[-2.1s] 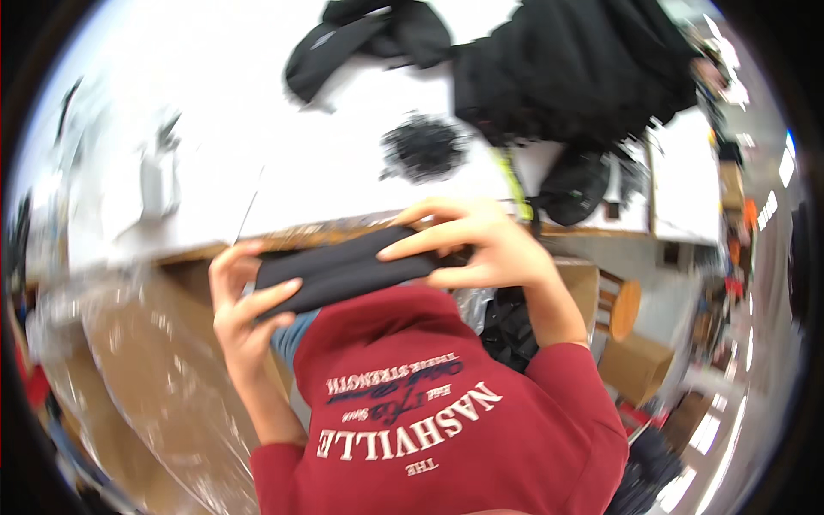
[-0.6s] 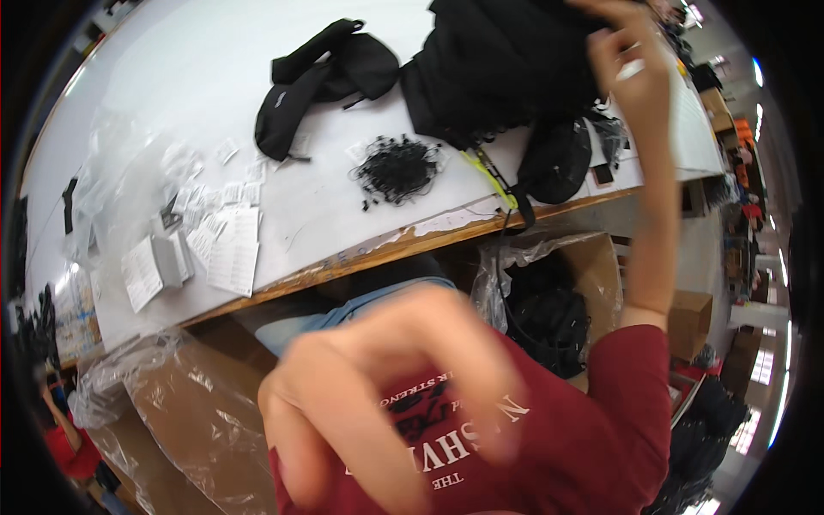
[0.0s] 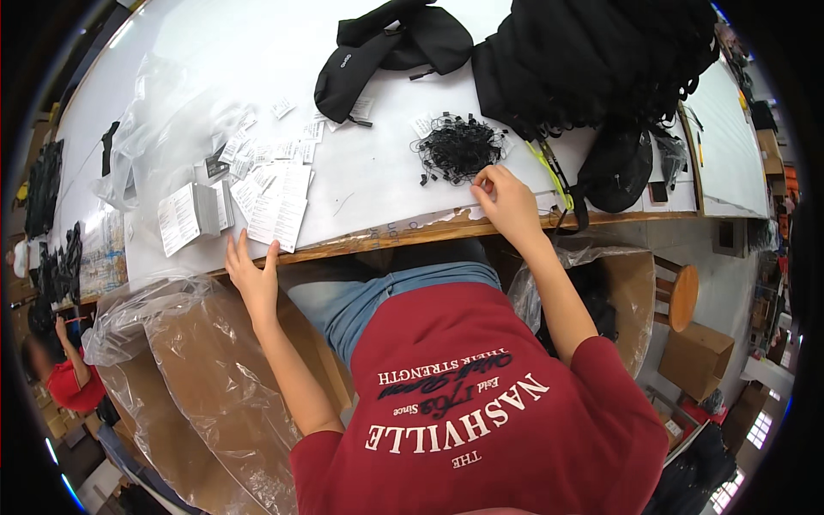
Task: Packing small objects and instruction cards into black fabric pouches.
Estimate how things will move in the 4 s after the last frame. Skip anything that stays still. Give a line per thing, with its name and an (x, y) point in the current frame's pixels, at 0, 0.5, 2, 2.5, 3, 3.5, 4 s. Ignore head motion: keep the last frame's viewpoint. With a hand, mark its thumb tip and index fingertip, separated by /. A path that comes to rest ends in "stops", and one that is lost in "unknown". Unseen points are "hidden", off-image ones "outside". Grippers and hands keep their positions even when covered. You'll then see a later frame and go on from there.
folded black and white tag card: hidden hidden (288, 253) (341, 244) (376, 255) (382, 295) (395, 251)
black string tag fastener: hidden hidden (373, 186) (384, 225) (383, 221) (382, 217) (381, 212)
left hand: (275, 245)/(240, 231) (274, 239)/(242, 235) (274, 249)/(288, 221) (361, 239)/(340, 229) (387, 250)/(374, 252) (366, 272)/(388, 274) (361, 179)/(349, 172)
right hand: (474, 190)/(480, 187) (521, 129)/(524, 131) (406, 226)/(399, 217) (401, 227)/(405, 225) (403, 238)/(407, 231) (403, 273)/(403, 265) (406, 252)/(411, 255)

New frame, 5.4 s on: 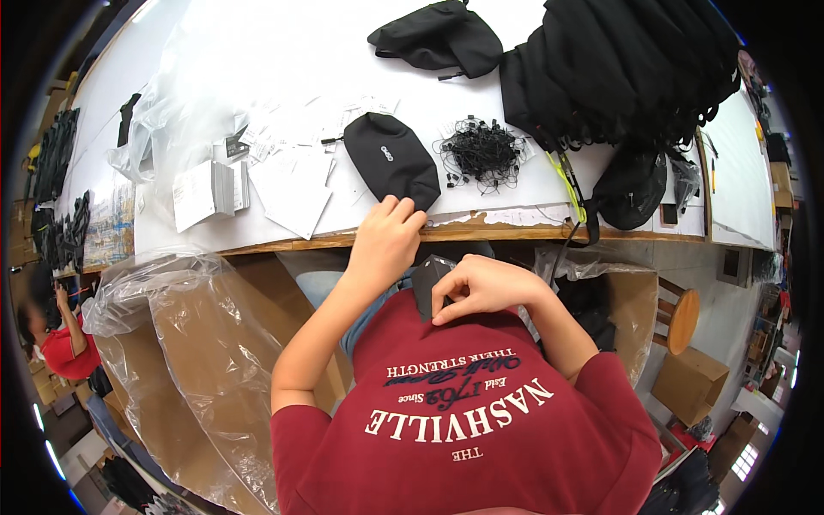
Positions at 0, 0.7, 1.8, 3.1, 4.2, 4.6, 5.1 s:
black fabric zip pouch with white logo: (391, 160) (393, 193) (389, 201) (388, 204) (370, 203) stops
folded black and white tag card: (431, 283) hidden (403, 285) (410, 291) (393, 287) (396, 267) (396, 268)
left hand: (416, 233)/(416, 224) (388, 252)/(378, 244) (385, 262)/(378, 255) (385, 264)/(384, 262) (366, 263)/(366, 265) (374, 257)/(371, 260) (376, 260)/(374, 263)
right hand: (441, 323)/(441, 320) (407, 254)/(409, 250) (406, 267)/(399, 248) (422, 250)/(425, 255) (383, 276)/(388, 265) (384, 243)/(384, 246) (387, 249)/(391, 251)

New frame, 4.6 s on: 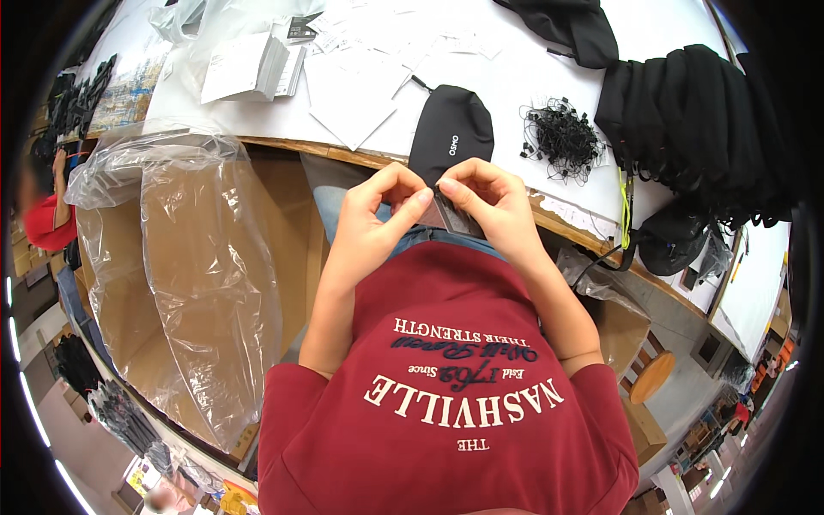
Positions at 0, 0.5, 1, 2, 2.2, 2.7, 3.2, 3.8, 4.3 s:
black fabric zip pouch with white logo: (452, 136) (453, 137) (459, 141) (470, 175) (462, 187) (460, 197) (460, 215) (439, 232) (432, 233)
folded black and white tag card: (447, 216) (447, 217) (469, 245) hidden hidden (477, 251) hidden hidden hidden
left hand: (428, 196)/(421, 199) (430, 200)/(424, 203) (447, 231)/(440, 217) (463, 215)/(482, 197) (445, 215)/(467, 197) (443, 217)/(461, 202) (445, 236)/(455, 230) (427, 266)/(424, 251) (430, 270)/(431, 258)
right hand: (444, 186)/(440, 188) (445, 193)/(445, 197) (457, 224)/(463, 226) (504, 191)/(508, 180) (496, 202)/(499, 187) (486, 203)/(488, 190) (488, 201)/(493, 191) (450, 168)/(455, 163) (479, 55)/(479, 45)

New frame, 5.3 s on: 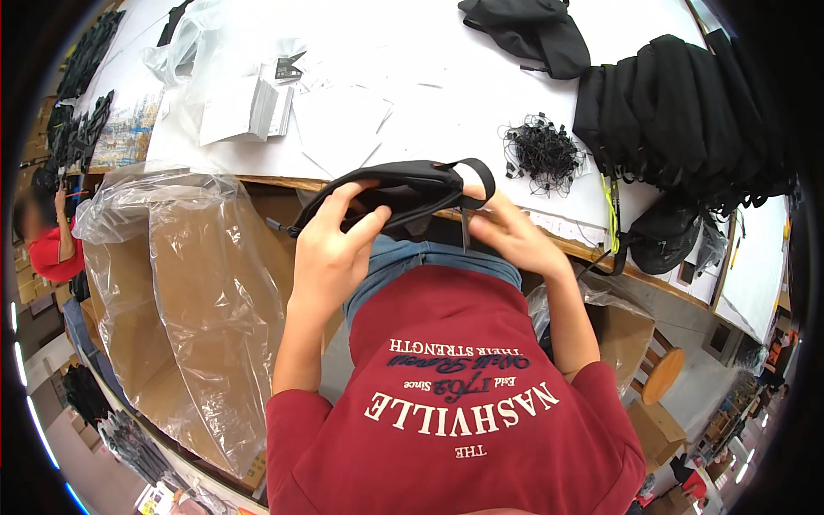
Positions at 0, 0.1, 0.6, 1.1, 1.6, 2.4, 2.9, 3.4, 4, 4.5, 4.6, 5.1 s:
black fabric zip pouch with white logo: (386, 193) (381, 192) (357, 205) (410, 261) (424, 233) (412, 247) (413, 251) (408, 218) (423, 183) (411, 179) (404, 178) (379, 169)
folded black and white tag card: (465, 232) (455, 235) (534, 223) (490, 135) (441, 186) hidden hidden (411, 215) hidden hidden hidden hidden
black string tag fastener: hidden hidden (466, 189) (489, 198) hidden hidden hidden hidden hidden hidden hidden hidden
left hand: (371, 228)/(383, 209) (367, 225)/(377, 205) (346, 220)/(345, 212) (405, 291)/(393, 277) (401, 261)/(406, 247) (399, 270)/(412, 257) (405, 277)/(415, 251) outside (419, 220)/(420, 185) (410, 187)/(409, 168) (404, 182)/(401, 165) (377, 175)/(378, 157)
right hand: (469, 227)/(459, 194) (450, 256)/(444, 218) (572, 197)/(518, 188) (499, 133)/(482, 155) (452, 198)/(483, 202) (438, 254)/(453, 231) (446, 275)/(464, 262) (453, 259)/(461, 251) (462, 235)/(475, 223) (474, 218)/(471, 205) (473, 221)/(466, 199) (497, 181)/(480, 168)

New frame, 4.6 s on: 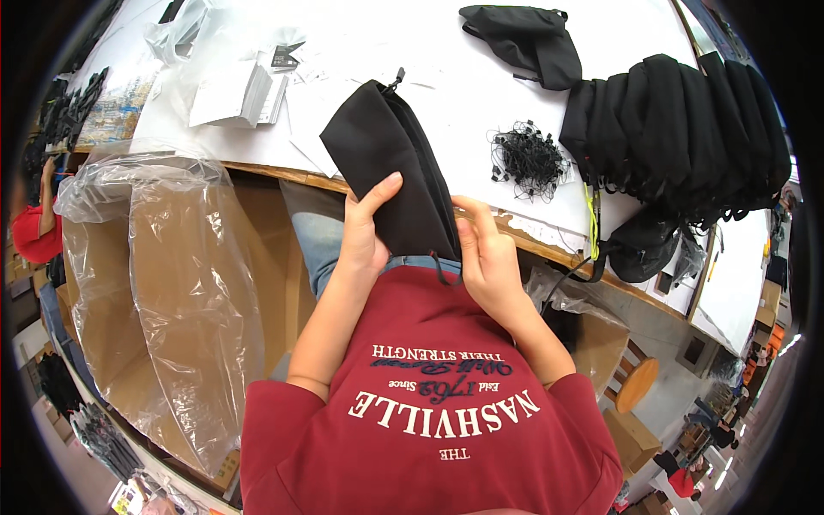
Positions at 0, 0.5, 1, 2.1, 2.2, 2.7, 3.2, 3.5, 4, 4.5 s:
black fabric zip pouch with white logo: (394, 173) (369, 162) (420, 198) (430, 207) (423, 196) (398, 186) (421, 174) (459, 193) (448, 218) (570, 219)
left hand: (393, 177)/(391, 160) (367, 168)/(369, 151) (424, 198)/(425, 181) (433, 196)/(438, 188) (424, 185)/(432, 181) (384, 169)/(406, 171) (401, 178)/(410, 157) (419, 201)/(369, 137) (393, 202)/(387, 187) (418, 203)/(433, 184)
right hand: (459, 220)/(454, 198) (486, 182)/(471, 169) (480, 140)/(483, 128) (479, 175)/(480, 169) (465, 202)/(464, 194) (444, 260)/(433, 250) (456, 250)/(424, 210) (488, 228)/(500, 179) (530, 235)/(539, 218) (624, 248)/(631, 228)

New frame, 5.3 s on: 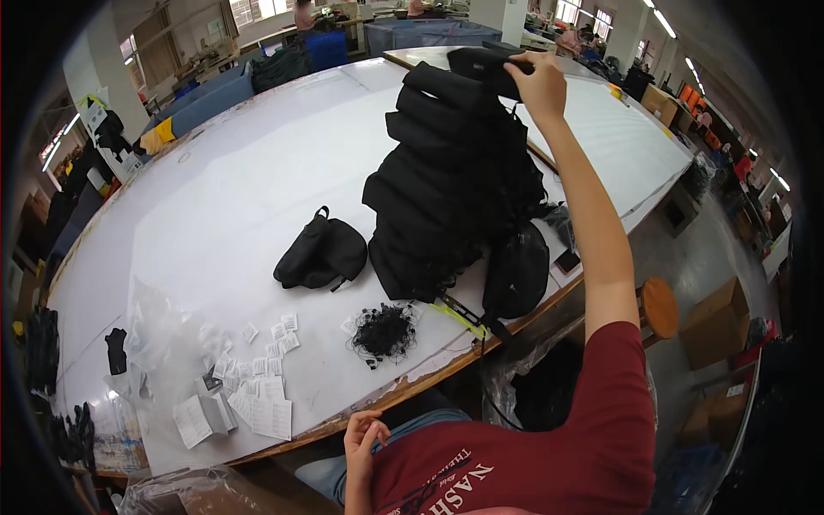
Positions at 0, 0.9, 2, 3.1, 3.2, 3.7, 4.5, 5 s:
black fabric zip pouch with white logo: (489, 71) (460, 87) hidden hidden hidden hidden hidden hidden
folded black and white tag card: hidden hidden hidden (237, 407) (231, 411) (291, 429) (340, 423) (344, 425)
right hand: (507, 66)/(515, 61) (510, 104)/(508, 105) (374, 330)/(380, 325) (312, 276)/(323, 275) (310, 278)/(321, 279) (369, 364)/(365, 361) (341, 297)/(345, 296) (326, 264)/(327, 264)

